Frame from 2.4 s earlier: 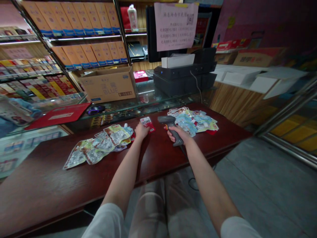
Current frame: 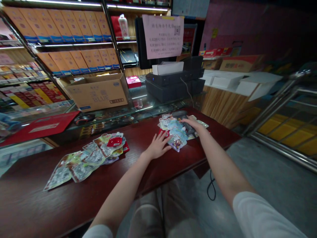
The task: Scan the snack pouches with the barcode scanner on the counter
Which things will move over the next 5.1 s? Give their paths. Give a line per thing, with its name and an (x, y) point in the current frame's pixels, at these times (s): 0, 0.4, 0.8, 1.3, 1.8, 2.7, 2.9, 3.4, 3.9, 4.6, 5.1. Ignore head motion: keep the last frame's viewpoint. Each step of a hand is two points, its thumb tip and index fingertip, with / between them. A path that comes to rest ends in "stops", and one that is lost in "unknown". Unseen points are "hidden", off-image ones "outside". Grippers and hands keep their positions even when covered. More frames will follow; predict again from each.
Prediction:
gray barcode scanner: (185, 120) (180, 126) (196, 125) (182, 126) (183, 132) (184, 135) (184, 135) (186, 135) stops
light blue spouted pouch: (177, 138) (168, 141) (162, 142) (149, 120) (147, 121) (160, 126) (160, 125) (161, 126) (151, 125) (125, 145) (116, 145)
left hand: (170, 146)/(172, 136) (166, 147)/(163, 142) (162, 145)/(157, 136) (153, 123)/(149, 123) (154, 127)/(146, 123) (164, 130)/(160, 125) (164, 130)/(161, 125) (164, 131)/(160, 126) (152, 130)/(149, 127) (121, 142)/(125, 132) (138, 143)/(134, 139)
right hand: (181, 120)/(181, 119) (177, 125)/(177, 124) (191, 125)/(192, 126) (180, 126)/(180, 129) (180, 132)/(178, 132) (182, 136)/(179, 137) (181, 137)/(181, 138) (183, 137)/(182, 136) (183, 137)/(183, 137) stops

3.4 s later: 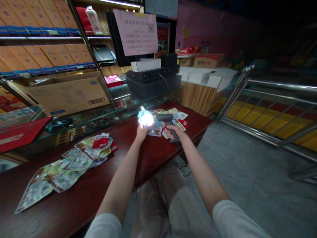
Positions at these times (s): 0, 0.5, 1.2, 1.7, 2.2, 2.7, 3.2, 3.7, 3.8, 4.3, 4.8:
light blue spouted pouch: (145, 118) (135, 117) (111, 139) (101, 141) (106, 140) stops
light blue spouted pouch: (156, 128) (156, 128) (156, 128) (156, 128) (154, 123) (145, 120) (147, 119) (146, 118) (145, 118) (133, 122) (93, 142)
left hand: (150, 124)/(146, 121) (138, 125)/(135, 123) (108, 141)/(110, 131) (126, 140)/(121, 137) (158, 130)/(147, 125) (151, 125)/(140, 117) (152, 125)/(143, 119) (152, 125)/(143, 118) (151, 125)/(142, 118) (135, 128)/(125, 118) (97, 143)/(81, 140)

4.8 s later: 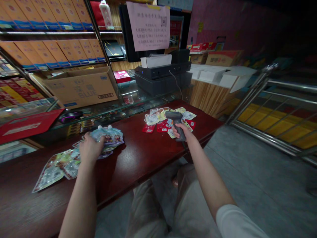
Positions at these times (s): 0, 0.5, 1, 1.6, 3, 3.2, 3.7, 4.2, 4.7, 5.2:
light blue spouted pouch: (100, 136) (101, 133) (106, 131) stops
yellow and clear snack pouch: (151, 119) (151, 119) (152, 117) (143, 109) (137, 121) (128, 125) (129, 128) (130, 135) (128, 132) (128, 132)
left hand: (104, 136)/(89, 132) (117, 136)/(115, 135) (150, 119)/(148, 112) (144, 116)/(140, 115) (131, 122)/(125, 116) (117, 126)/(115, 123) (136, 135)/(133, 134) (131, 144)/(130, 138) (153, 122)/(147, 117) (152, 119)/(146, 116)

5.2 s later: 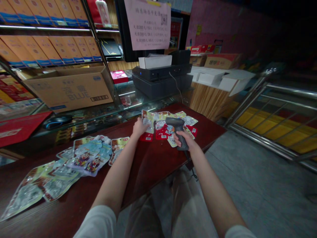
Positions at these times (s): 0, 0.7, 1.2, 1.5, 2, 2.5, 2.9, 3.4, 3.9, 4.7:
yellow and clear snack pouch: (148, 121) (145, 115) (132, 126) (125, 130) (115, 136) (109, 139) stops
small red snack pouch: (146, 136) (146, 136) (146, 136) (146, 136) (146, 136) (146, 136) (149, 124) (142, 123) (144, 124) (132, 132)
left hand: (151, 125)/(144, 121) (148, 119)/(146, 116) (132, 128)/(126, 122) (137, 129)/(133, 120) (128, 133)/(123, 130) (143, 130)/(137, 130) (150, 125)/(149, 123) (145, 122)/(142, 120) (144, 123)/(141, 121) (138, 133)/(131, 132)

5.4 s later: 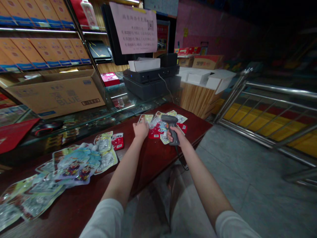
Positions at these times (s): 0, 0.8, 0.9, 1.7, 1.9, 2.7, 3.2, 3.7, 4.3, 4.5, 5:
gray barcode scanner: (172, 126) (174, 132) (174, 133) (174, 134) (175, 134) (177, 133) (178, 133) (182, 131) (176, 134) stops
yellow and clear snack pouch: (146, 120) (138, 125) (139, 125) (139, 125) (137, 128) (114, 144) stops
small red snack pouch: hidden (156, 127) (156, 127) (156, 127) (156, 127) (156, 127) (156, 127) (154, 127) (138, 123) stops
left hand: (146, 123)/(145, 118) (139, 121)/(136, 119) (139, 121)/(136, 119) (141, 122)/(138, 120) (138, 123)/(133, 119) (131, 132)/(128, 131) (151, 127)/(148, 123) (153, 129)/(151, 127) (142, 128)/(137, 125) (143, 127)/(139, 124) (144, 128)/(140, 123)
right hand: (170, 127)/(169, 128) (172, 133)/(170, 134) (172, 135)/(170, 135) (171, 136)/(171, 137) (173, 135)/(171, 135) (175, 134)/(175, 136) (176, 133)/(176, 135) (179, 132)/(181, 133) (173, 135)/(171, 135) stops

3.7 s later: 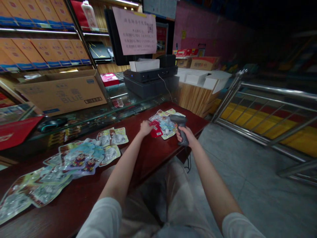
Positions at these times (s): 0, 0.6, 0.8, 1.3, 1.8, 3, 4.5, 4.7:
gray barcode scanner: (181, 126) (175, 129) (173, 130) (174, 130) (173, 126) (175, 126) (172, 128) (172, 128)
small red snack pouch: (154, 124) (139, 119) (139, 119) (140, 120) (123, 131) (109, 143) stops
small red snack pouch: (156, 132) (156, 132) (156, 132) (156, 132) (156, 132) (157, 131) (140, 120) (142, 121)
left hand: (153, 126)/(151, 125) (142, 125)/(138, 122) (144, 124)/(140, 121) (145, 125)/(141, 120) (124, 133)/(120, 130) (150, 130)/(141, 127) (141, 120)/(138, 119) (143, 120)/(140, 119)
right hand: (177, 127)/(179, 129) (172, 130)/(170, 131) (171, 131)/(170, 132) (172, 131)/(171, 132) (171, 127)/(171, 129) (172, 126)/(171, 127) (169, 129)/(170, 131) (170, 130)/(170, 131)

